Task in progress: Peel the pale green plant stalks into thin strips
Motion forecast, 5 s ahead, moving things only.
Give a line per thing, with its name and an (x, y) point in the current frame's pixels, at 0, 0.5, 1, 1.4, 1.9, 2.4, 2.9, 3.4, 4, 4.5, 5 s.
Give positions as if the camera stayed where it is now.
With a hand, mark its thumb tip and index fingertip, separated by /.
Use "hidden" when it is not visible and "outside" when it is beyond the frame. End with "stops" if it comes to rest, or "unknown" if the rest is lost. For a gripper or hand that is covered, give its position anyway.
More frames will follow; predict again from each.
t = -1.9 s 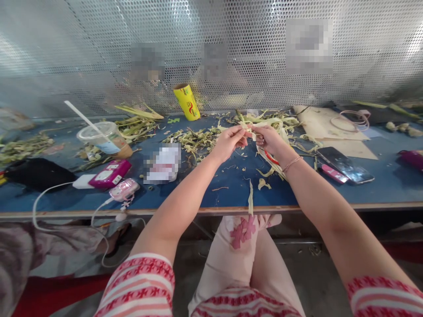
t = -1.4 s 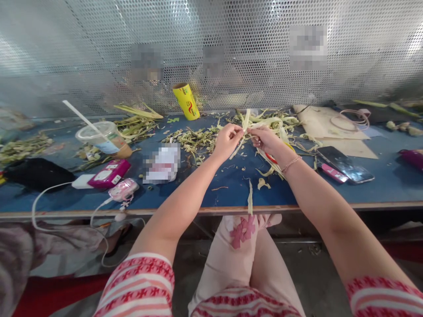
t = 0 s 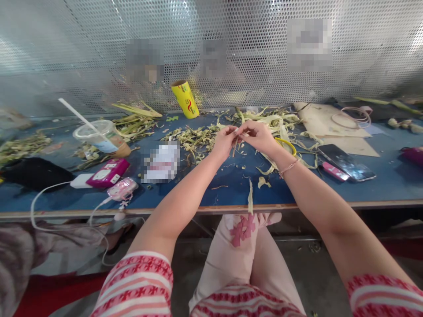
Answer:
left hand: (241, 131)/(238, 132) (236, 133)/(232, 129) (240, 132)/(236, 131) (244, 131)/(241, 132) (243, 129)/(240, 133) (242, 127)/(239, 133) (244, 132)/(240, 139) (247, 129)/(245, 143) (245, 125)/(246, 137) (243, 123)/(239, 136) (244, 123)/(245, 135)
right hand: (240, 136)/(238, 135) (241, 142)/(236, 142) (239, 135)/(241, 136) (243, 125)/(249, 125) (246, 120)/(247, 128) (249, 121)/(246, 125) (248, 118)/(244, 122) (242, 125)/(237, 126) (246, 126)/(240, 131) (244, 126)/(245, 130) (244, 123)/(245, 131)

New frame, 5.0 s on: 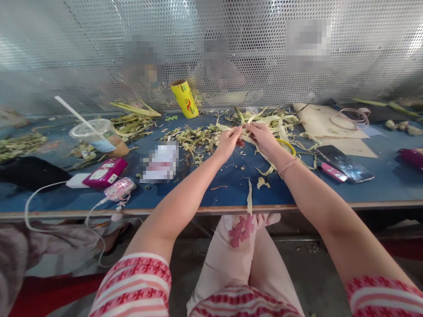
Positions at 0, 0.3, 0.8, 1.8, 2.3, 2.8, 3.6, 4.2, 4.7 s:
left hand: (243, 123)/(244, 136) (245, 125)/(243, 138) (242, 127)/(241, 135) (248, 135)/(242, 131) (250, 137)/(243, 133) (245, 126)/(242, 132) (251, 131)/(244, 131) (248, 130)/(244, 131) (247, 134)/(243, 130)
right hand: (244, 124)/(245, 131) (246, 123)/(243, 124) (249, 127)/(238, 124) (252, 129)/(239, 123) (246, 123)/(241, 122) (244, 124)/(241, 121) (246, 122)/(241, 122) (244, 122)/(244, 124) (245, 125)/(244, 124)

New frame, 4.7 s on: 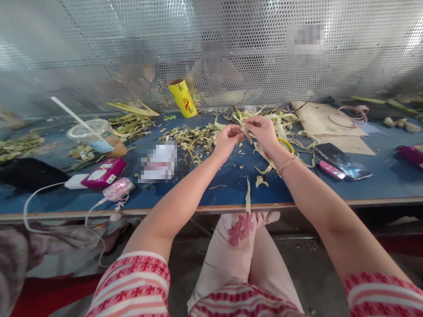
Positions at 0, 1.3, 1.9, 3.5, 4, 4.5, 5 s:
pale green plant stalk: (245, 129) (239, 125) (246, 127) (239, 130) (233, 129) (232, 129) (239, 129)
left hand: (245, 133)/(241, 129) (236, 125)/(232, 126) (245, 133)/(239, 130) unknown
right hand: (243, 124)/(242, 123) (243, 120)/(244, 125) (247, 118)/(254, 127) (242, 116)/(250, 127) (236, 120)/(244, 127) (234, 121)/(245, 127) (243, 119)/(255, 126)

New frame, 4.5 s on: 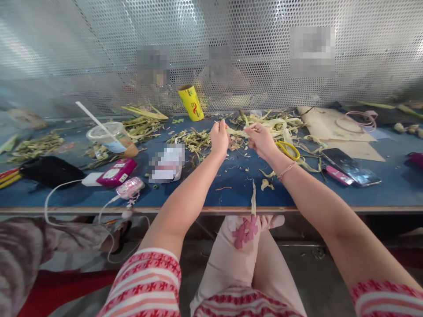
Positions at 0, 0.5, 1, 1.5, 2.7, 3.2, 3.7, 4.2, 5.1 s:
pale green plant stalk: (239, 133) (245, 133) (251, 133) (247, 132) (248, 129) (244, 129) (246, 130) (242, 139) (248, 129)
left hand: (225, 114)/(229, 123) (235, 121)/(235, 132) (246, 131)/(247, 134) (247, 133)/(247, 135) (242, 126)/(245, 127) (245, 129)/(242, 126) (248, 129)/(246, 129) (244, 129)/(250, 135) (247, 130)/(243, 135)
right hand: (241, 125)/(252, 131) (250, 124)/(262, 130) (253, 122)/(260, 132) (251, 129)/(257, 139) (248, 127)/(252, 128) (249, 125)/(255, 129) (247, 127)/(251, 131) (246, 127)/(252, 130) (243, 132)/(249, 131)

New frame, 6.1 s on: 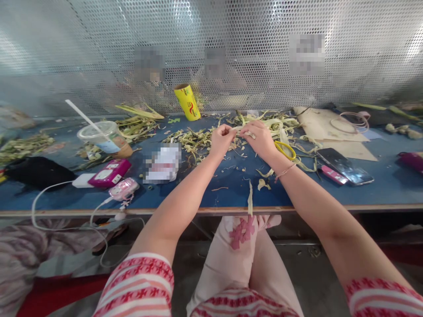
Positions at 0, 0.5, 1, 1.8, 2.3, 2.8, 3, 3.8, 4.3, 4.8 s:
pale green plant stalk: (238, 129) (239, 131) (242, 132) (245, 131) (242, 134) (244, 133) (244, 132) (246, 133) (246, 134) (246, 137)
left hand: (236, 131)/(233, 135) (238, 132)/(238, 134) (242, 134)/(241, 137) (242, 135)/(239, 138) (246, 141)/(243, 143) (244, 132)/(242, 142) (245, 132)/(243, 140) (249, 140)/(249, 144) (250, 134)/(247, 140) (246, 133)/(245, 138)
right hand: (238, 134)/(240, 137) (239, 131)/(241, 134) (244, 128)/(245, 129) (248, 129)/(250, 128) (244, 136)/(242, 129) (249, 127)/(245, 131) (248, 128)/(242, 132) (246, 130)/(251, 139) (245, 127)/(244, 126) (247, 130)/(240, 131)

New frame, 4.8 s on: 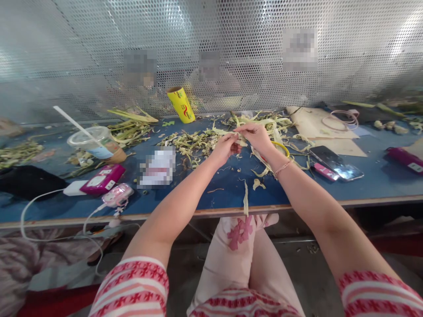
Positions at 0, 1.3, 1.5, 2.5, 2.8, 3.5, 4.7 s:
left hand: (239, 134)/(238, 139) (232, 132)/(236, 137) (232, 132)/(236, 137) (231, 130)/(234, 136) (232, 129)/(234, 136) (228, 129)/(232, 135) (236, 128)/(234, 139)

